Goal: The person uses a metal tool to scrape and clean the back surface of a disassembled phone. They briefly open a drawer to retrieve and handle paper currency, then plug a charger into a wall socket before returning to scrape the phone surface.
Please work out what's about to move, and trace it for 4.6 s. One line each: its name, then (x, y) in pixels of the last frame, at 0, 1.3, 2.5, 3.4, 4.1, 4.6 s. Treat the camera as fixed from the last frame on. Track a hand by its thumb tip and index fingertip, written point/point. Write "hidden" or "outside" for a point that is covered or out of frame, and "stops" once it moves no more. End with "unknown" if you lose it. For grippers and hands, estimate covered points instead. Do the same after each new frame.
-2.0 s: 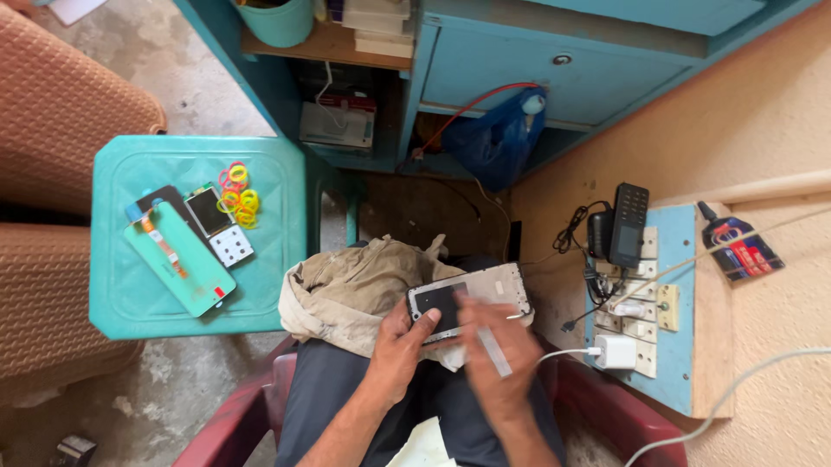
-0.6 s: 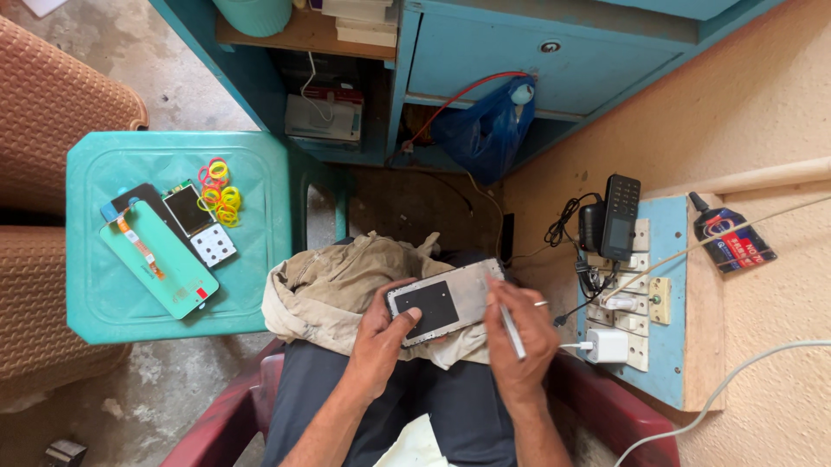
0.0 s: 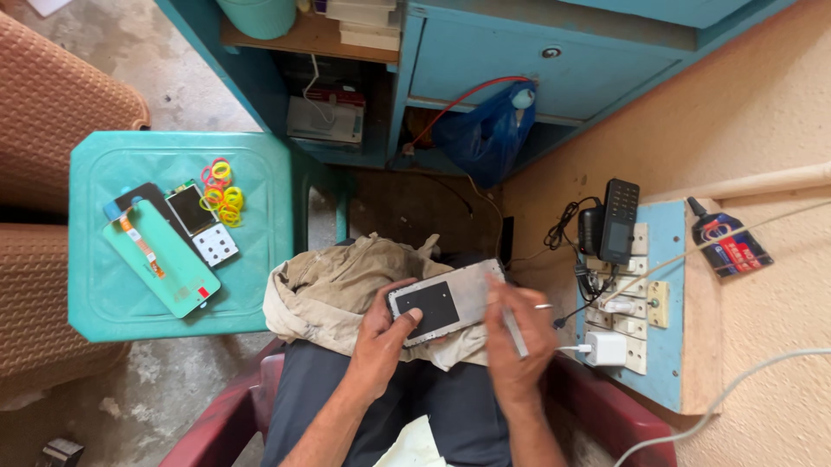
metal scraping tool: (509, 318) (500, 313) (532, 304) (493, 314) (482, 316) (466, 327)
right hand: (490, 297)/(491, 281) (484, 297)/(489, 281) (516, 289)/(522, 280) (481, 298)/(484, 289) (464, 301)/(467, 287) (446, 310)/(449, 300)

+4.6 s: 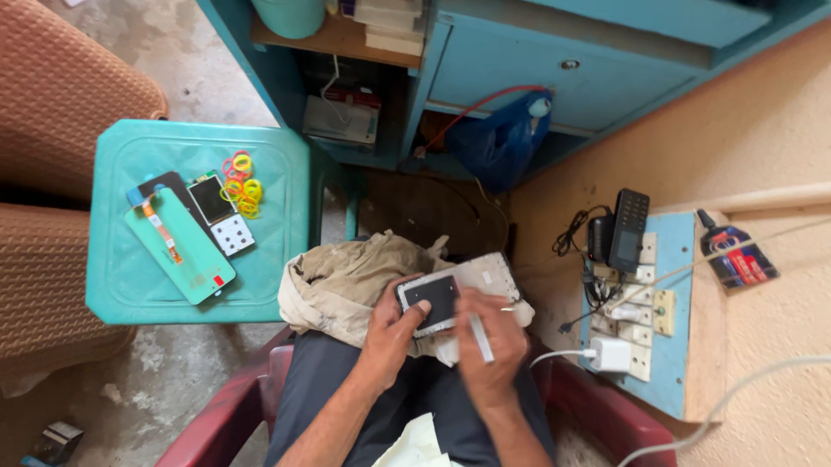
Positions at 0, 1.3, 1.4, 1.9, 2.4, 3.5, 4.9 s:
metal scraping tool: (475, 324) (430, 336) (431, 336) (461, 323) (489, 317) (504, 308) (434, 329)
right hand: (456, 306)/(460, 297) (416, 322)/(418, 311) (418, 321)/(421, 311) (442, 309)/(442, 296) (472, 300)/(477, 292) (485, 296)/(488, 282) (424, 320)/(429, 311)

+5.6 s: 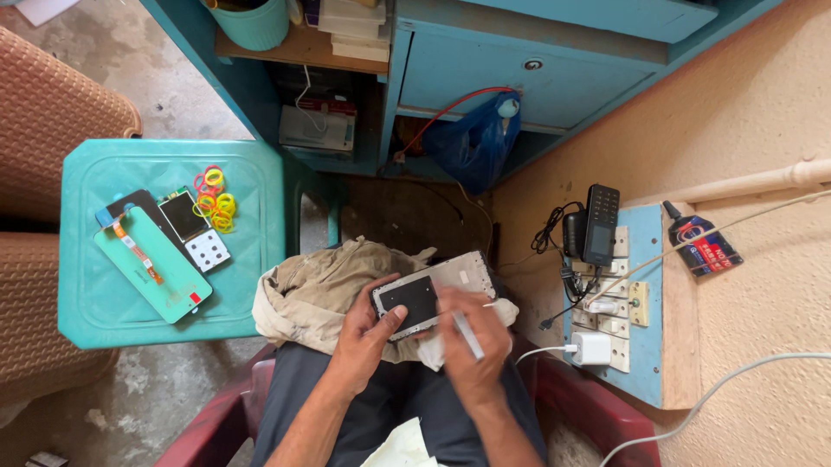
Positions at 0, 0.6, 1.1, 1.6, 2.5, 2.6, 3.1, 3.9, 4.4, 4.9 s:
disassembled phone frame: (434, 294) (439, 292) (435, 293) (434, 295) (452, 318) (448, 320) (454, 327) (454, 329) (449, 323) (451, 322)
metal scraping tool: (461, 320) (412, 338) (451, 324) (507, 297) (493, 302) (490, 304) (489, 310) (486, 311) (451, 324) (438, 330)
left hand: (402, 309)/(398, 277) (404, 312)/(402, 277) (403, 310)/(398, 279) (404, 311)/(402, 285) (443, 299)/(444, 293) (440, 294)/(439, 286) (441, 310)/(430, 295) (441, 312)/(432, 293) (435, 311)/(427, 287) (433, 310)/(431, 284)
right hand: (453, 302)/(454, 294) (407, 324)/(409, 315) (430, 307)/(431, 299) (495, 284)/(499, 272) (476, 290)/(472, 278) (476, 294)/(472, 277) (471, 296)/(475, 277) (469, 296)/(472, 279) (441, 309)/(440, 290) (427, 316)/(425, 297)

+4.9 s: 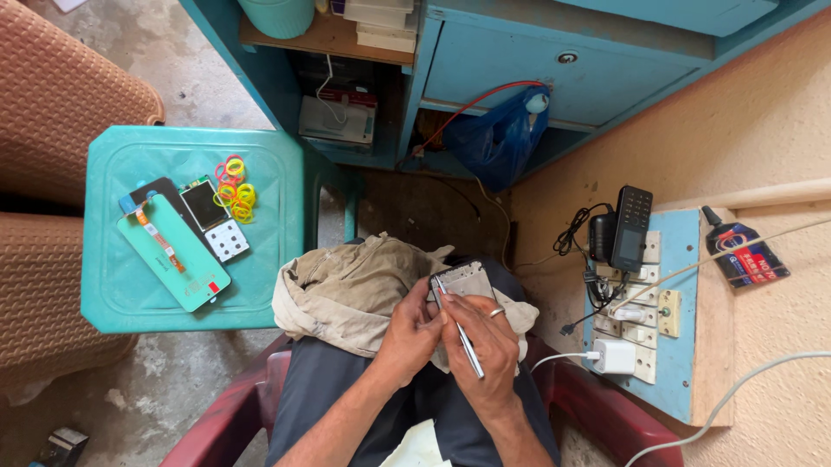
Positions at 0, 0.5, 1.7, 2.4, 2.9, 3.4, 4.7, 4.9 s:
metal scraping tool: (460, 330) (461, 330) (545, 318) (542, 315) (499, 323) (483, 327) stops
right hand: (449, 314)/(448, 295) (446, 318)/(444, 300) (541, 304)/(531, 291) (538, 300)/(534, 291) (474, 310)/(478, 287) (464, 309)/(466, 292) stops

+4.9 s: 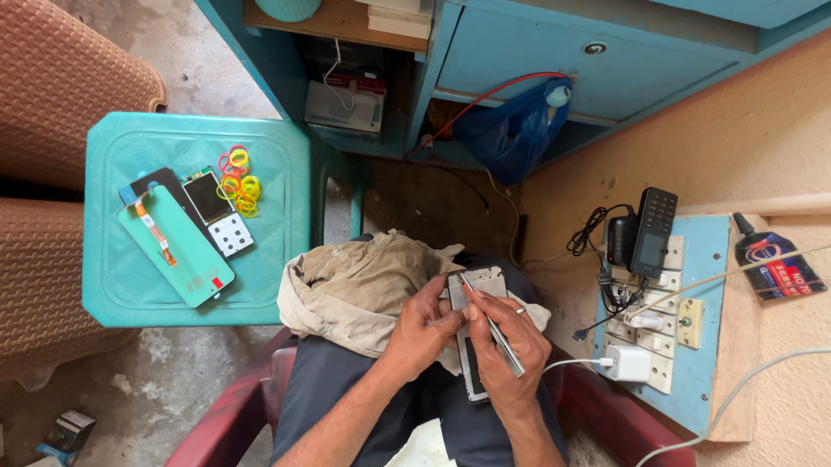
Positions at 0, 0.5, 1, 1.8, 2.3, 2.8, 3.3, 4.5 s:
disassembled phone frame: (484, 333) (486, 334) (486, 334) (482, 333) (481, 331) (475, 312) (488, 308) (482, 315)
metal scraping tool: (492, 326) (491, 325) (494, 325) (489, 323) (518, 317) (534, 332) (481, 344) (506, 342)
left hand: (464, 311)/(459, 288) (466, 312)/(463, 291) (464, 312)/(454, 278) (467, 308)/(448, 274) (466, 310)/(462, 286) (456, 319)/(444, 285) (444, 306)/(454, 305) (448, 318)/(455, 307)
right hand: (472, 308)/(476, 291) (470, 310)/(474, 292) (471, 309)/(477, 291) (473, 306)/(476, 288) (503, 299)/(507, 281) (518, 313)/(521, 295) (459, 327)/(461, 309) (487, 323)/(492, 307)

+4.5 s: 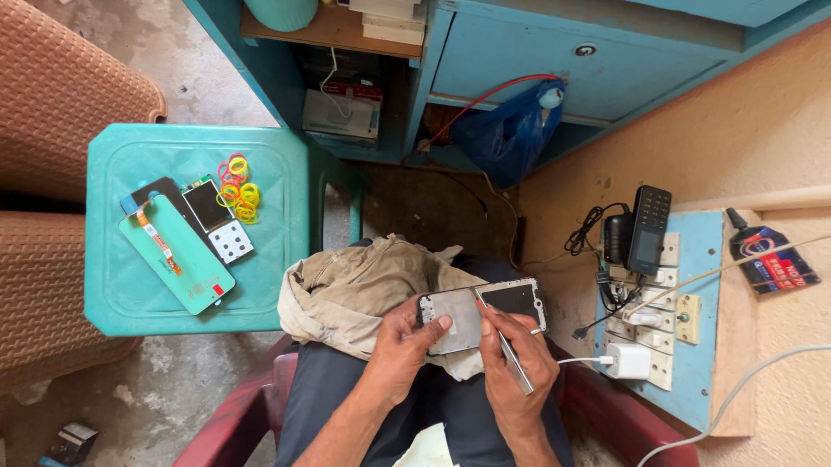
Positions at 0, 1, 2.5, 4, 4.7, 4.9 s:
metal scraping tool: (505, 342) (550, 333) (551, 332) (539, 326) stops
right hand: (486, 323)/(491, 307) (534, 309)/(539, 295) (535, 312)/(538, 297) (527, 307)/(531, 292) stops

